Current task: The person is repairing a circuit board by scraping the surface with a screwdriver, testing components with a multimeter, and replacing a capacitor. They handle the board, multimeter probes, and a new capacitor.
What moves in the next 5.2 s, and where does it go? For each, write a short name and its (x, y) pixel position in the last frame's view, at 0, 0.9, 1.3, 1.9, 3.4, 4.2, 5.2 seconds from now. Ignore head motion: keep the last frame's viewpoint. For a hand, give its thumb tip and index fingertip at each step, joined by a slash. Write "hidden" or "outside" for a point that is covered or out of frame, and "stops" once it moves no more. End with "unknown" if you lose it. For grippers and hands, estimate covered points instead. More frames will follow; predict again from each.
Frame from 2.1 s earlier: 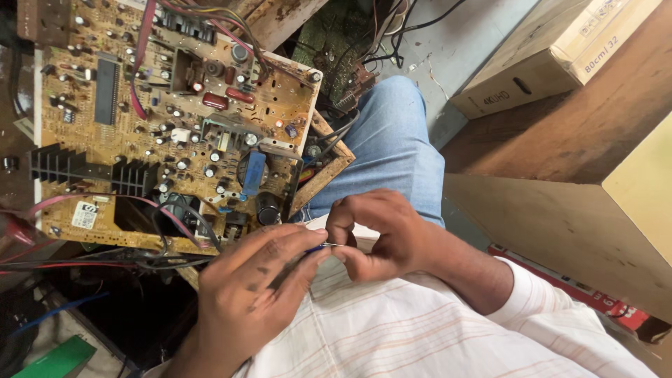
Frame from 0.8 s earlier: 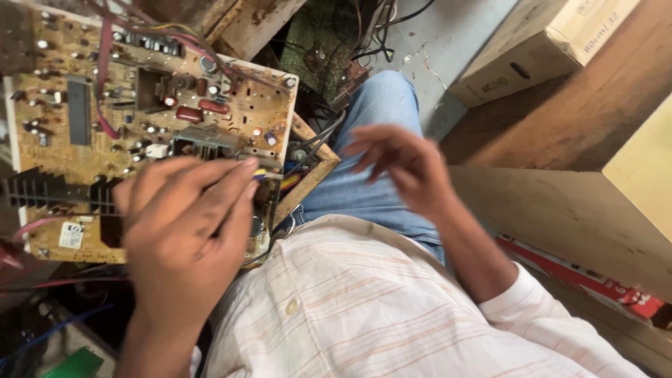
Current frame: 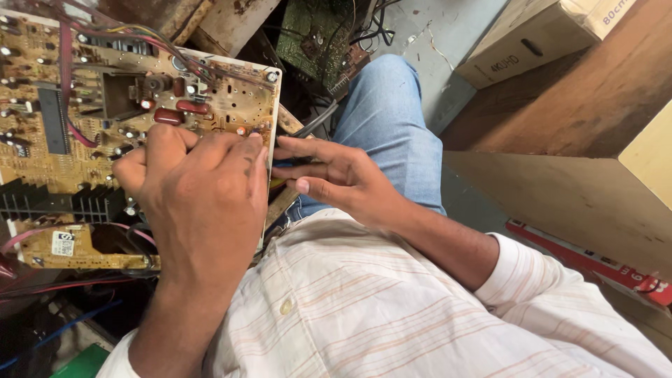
yellow-brown circuit board: (126, 145) (134, 143) (133, 141) (130, 140) (131, 139) (116, 135) outside
small blue capacitor: hidden hidden hidden (276, 136) (271, 138) hidden (209, 209)
left hand: (266, 151)/(253, 140) (256, 145)/(260, 131) (265, 139)/(268, 125) (261, 155)/(257, 138) (276, 139)/(243, 119) (258, 143)/(239, 134) (234, 246)/(173, 203)
right hand: (302, 183)/(282, 141) (304, 180)/(282, 142) (305, 179)/(283, 142) (306, 176)/(284, 142) (306, 176)/(279, 140) (307, 189)/(271, 141) (293, 233)/(258, 196)

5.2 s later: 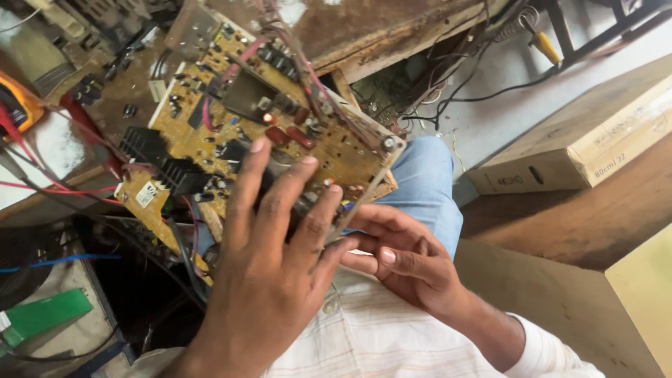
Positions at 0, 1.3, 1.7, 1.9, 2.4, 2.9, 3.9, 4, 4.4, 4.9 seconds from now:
yellow-brown circuit board: (244, 152) (265, 151) (256, 156) (246, 157) (226, 184) (207, 185) (190, 183) (184, 192) (180, 202) (154, 233)
small blue capacitor: (348, 208) (352, 202) hidden hidden hidden hidden hidden hidden (288, 242) (212, 276)
left hand: (346, 245)/(331, 193) (343, 250)/(359, 213) (348, 239)/(363, 175) (341, 238)/(352, 163) (332, 257)/(325, 190) (328, 267)/(295, 167) (290, 269)/(290, 206) (305, 278)/(285, 205) (275, 298)/(264, 226) (203, 345)/(178, 276)
right hand: (388, 252)/(354, 211) (396, 250)/(362, 199) (393, 245)/(364, 197) (391, 244)/(364, 196) (388, 249)/(359, 193) (390, 256)/(358, 196) (381, 256)/(347, 192) (373, 261)/(336, 187) (359, 290)/(304, 191) (313, 253)/(342, 157)

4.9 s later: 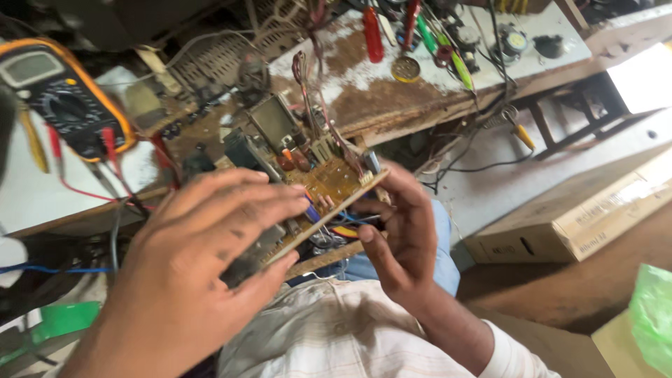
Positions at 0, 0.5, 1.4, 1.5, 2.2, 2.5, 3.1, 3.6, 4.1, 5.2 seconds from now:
yellow-brown circuit board: (273, 189) (222, 186) (227, 187) (229, 189) (243, 191) (242, 190) (236, 190) (239, 187) (234, 177) (264, 221)
small blue capacitor: (311, 212) (252, 191) (258, 196) (262, 199) (269, 199) (265, 199) (258, 194) (260, 194) (251, 175) (314, 258)
left hand: (290, 263)/(298, 203) (237, 251)/(232, 179) (243, 259)/(237, 185) (247, 260)/(241, 184) (255, 262)/(246, 169) (254, 261)/(241, 160) (244, 258)/(220, 135) (246, 256)/(236, 144) (238, 240)/(233, 138) (303, 306)/(285, 214)
right hand: (359, 232)/(386, 171) (299, 225)/(361, 124) (291, 216)/(364, 132) (274, 221)/(358, 131) (298, 187)/(336, 131) (289, 203)/(333, 138) (282, 204)/(339, 119) (287, 209)/(342, 115) (294, 167)/(328, 95) (317, 232)/(368, 195)

